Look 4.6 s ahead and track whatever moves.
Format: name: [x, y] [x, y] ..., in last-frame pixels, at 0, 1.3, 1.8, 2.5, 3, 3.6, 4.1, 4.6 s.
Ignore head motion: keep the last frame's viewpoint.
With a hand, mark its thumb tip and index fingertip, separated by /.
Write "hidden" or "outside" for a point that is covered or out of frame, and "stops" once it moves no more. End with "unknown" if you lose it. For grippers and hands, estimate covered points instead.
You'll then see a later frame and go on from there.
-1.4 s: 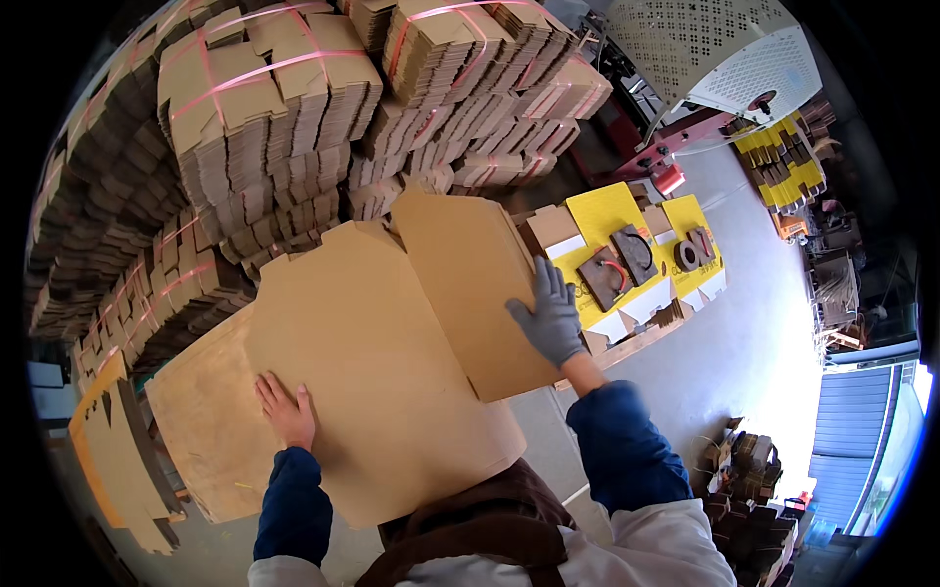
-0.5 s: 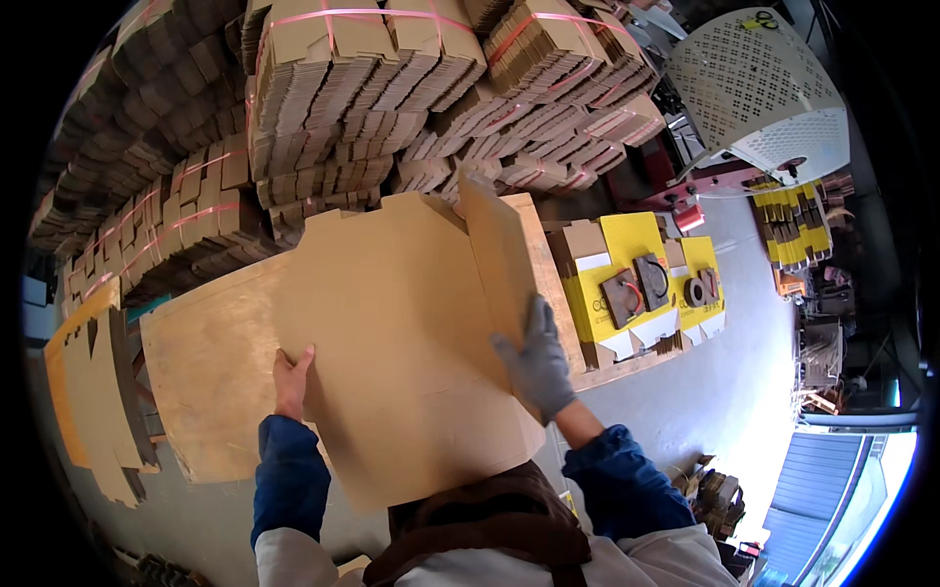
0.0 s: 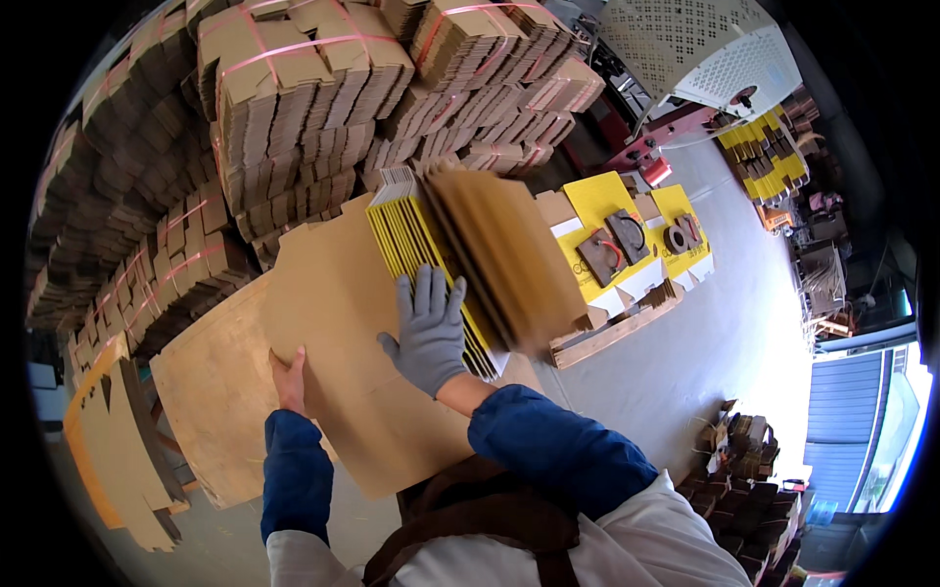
stack of flat brown cardboard box blanks: [408, 323] [481, 275] [488, 276] [497, 270] [487, 270] [484, 270] [473, 274] [471, 276]
left hand: [301, 346]/[277, 340] [551, 298]/[551, 269] [556, 304]/[557, 280] [561, 299]/[560, 279] [553, 297]/[553, 265] [538, 295]/[539, 260] [524, 310]/[526, 269] [524, 307]/[527, 265]
right hand: [385, 332]/[410, 276] [558, 293]/[541, 304] [549, 319]/[541, 304] [538, 297]/[529, 298] [540, 303]/[527, 297] [545, 305]/[531, 297] [541, 311]/[528, 303] [540, 320]/[526, 307]

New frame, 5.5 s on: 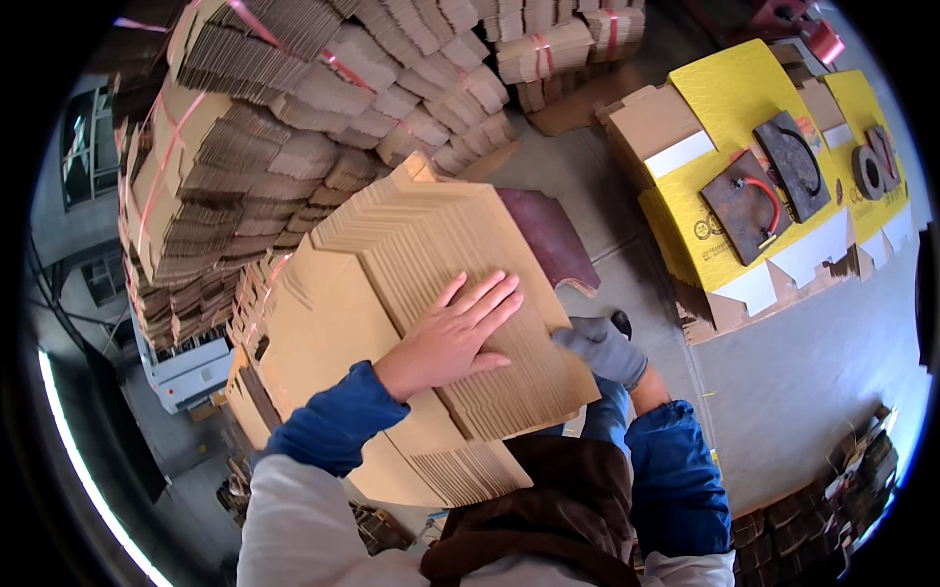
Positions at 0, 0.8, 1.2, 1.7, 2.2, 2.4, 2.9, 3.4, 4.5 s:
right hand: [562, 347]/[553, 332] [552, 344]/[554, 331] [558, 344]/[556, 332] [567, 340]/[564, 333] [568, 338]/[565, 329] [564, 338]/[562, 323] [560, 340]/[560, 328] [560, 342]/[560, 330] [576, 351]/[577, 352]

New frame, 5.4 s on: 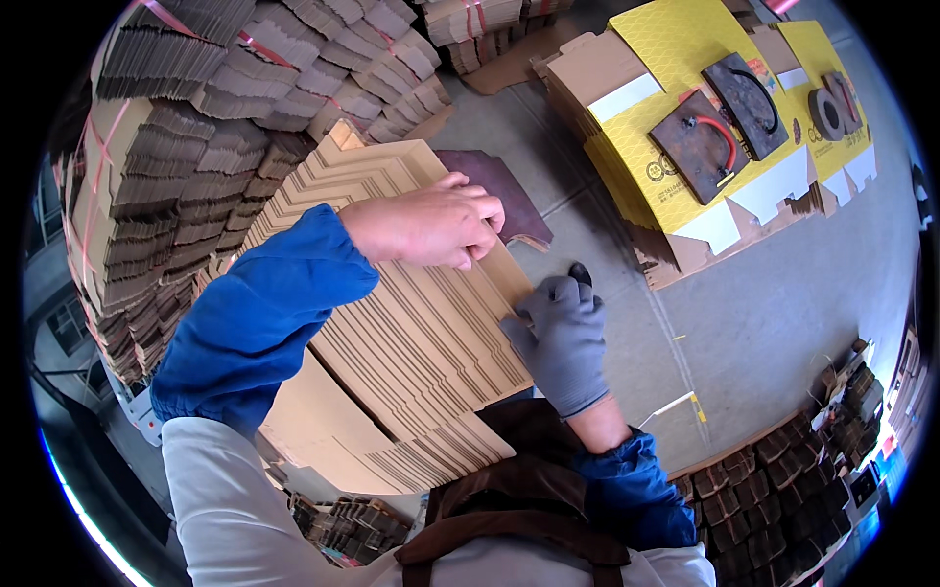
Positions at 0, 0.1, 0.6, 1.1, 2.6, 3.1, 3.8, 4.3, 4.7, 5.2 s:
stack of flat brown cardboard box blanks: [367, 313] [368, 311] [369, 311] [370, 313] [378, 314] [367, 316] [355, 276] [353, 283] [357, 283] [358, 320]
left hand: [463, 264]/[457, 256] [461, 267]/[456, 256] [461, 265]/[459, 256] [467, 262]/[462, 253] [482, 293]/[493, 275] [481, 297]/[479, 277] [494, 294]/[493, 275] [498, 294]/[496, 277] [510, 301]/[497, 282] [509, 310]/[496, 295]
right hand: [508, 319]/[528, 311] [504, 315]/[524, 303] [496, 314]/[517, 309] [501, 310]/[517, 307] [529, 304]/[531, 296] [513, 307]/[515, 292] [517, 292]/[519, 269] [518, 289]/[520, 268] [517, 293]/[521, 271] [515, 308]/[510, 281]

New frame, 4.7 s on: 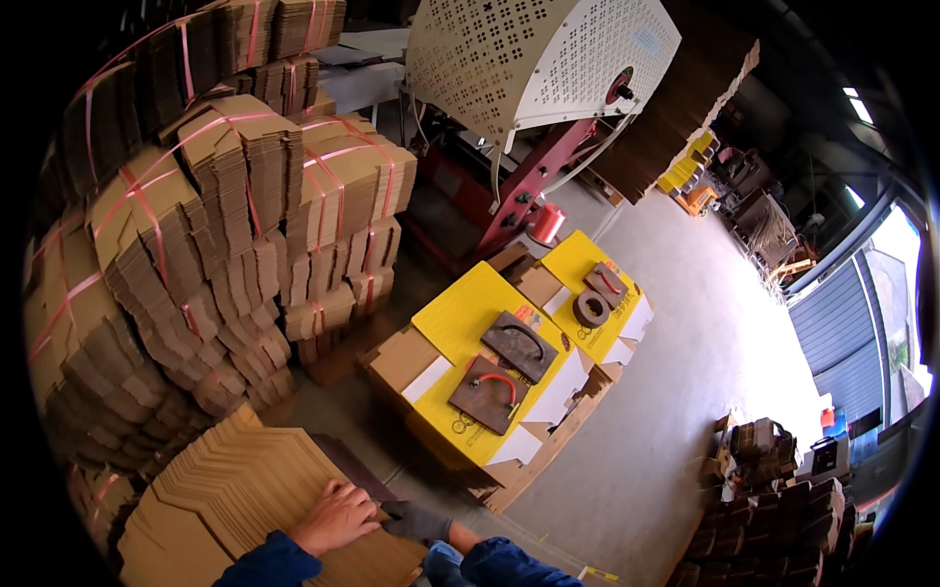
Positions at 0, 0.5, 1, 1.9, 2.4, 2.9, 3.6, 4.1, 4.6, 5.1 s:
stack of flat brown cardboard box blanks: [261, 524] [270, 548] [274, 544] stops
right hand: [382, 528]/[380, 514] [384, 536]/[374, 520] [385, 538]/[377, 523] [397, 528]/[392, 524] [399, 528]/[399, 535] [402, 530]/[398, 531] [402, 531]/[397, 532] [401, 524]/[401, 531] [391, 537]/[403, 535] [392, 534]/[409, 536]

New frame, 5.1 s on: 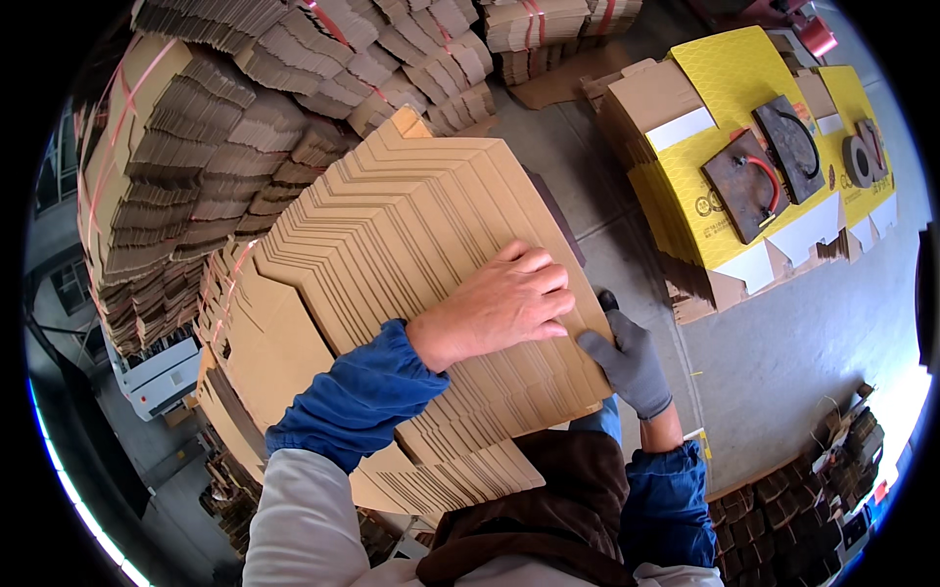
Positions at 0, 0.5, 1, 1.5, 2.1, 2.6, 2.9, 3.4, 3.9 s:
left hand: [558, 334]/[550, 312] [552, 328]/[547, 309] [514, 329]/[517, 310] [533, 333]/[527, 311] [535, 333]/[525, 310] [533, 333]/[524, 312] [533, 335]/[521, 311] [530, 335]/[521, 313] [526, 341]/[521, 320]
right hand: [582, 337]/[601, 343] [580, 338]/[596, 338] [558, 343]/[601, 277] [561, 332]/[592, 285] [560, 334]/[593, 287] [559, 336]/[592, 290] [559, 336]/[591, 289] [559, 335]/[589, 289] [555, 340]/[596, 277]

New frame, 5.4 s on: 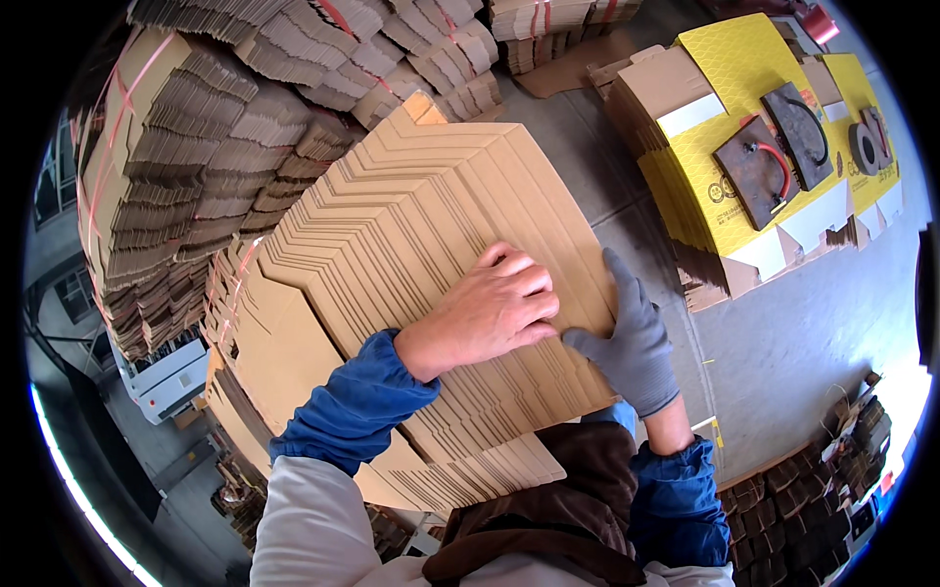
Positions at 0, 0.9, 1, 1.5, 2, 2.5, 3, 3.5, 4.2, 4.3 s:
left hand: [551, 336]/[536, 319] [544, 336]/[529, 320] [544, 333]/[527, 318] [545, 329]/[534, 310] [541, 301]/[529, 284] [543, 301]/[519, 285] [542, 301]/[519, 285] [538, 300]/[518, 284] [529, 333]/[520, 317] [531, 333]/[521, 317]
right hand: [572, 337]/[612, 253] [570, 335]/[611, 253] [568, 333]/[611, 250] [564, 334]/[612, 261] [562, 303]/[602, 243] [559, 297]/[597, 238] [559, 298]/[597, 237] [559, 299]/[595, 238] [553, 332]/[593, 271] [552, 332]/[594, 270]

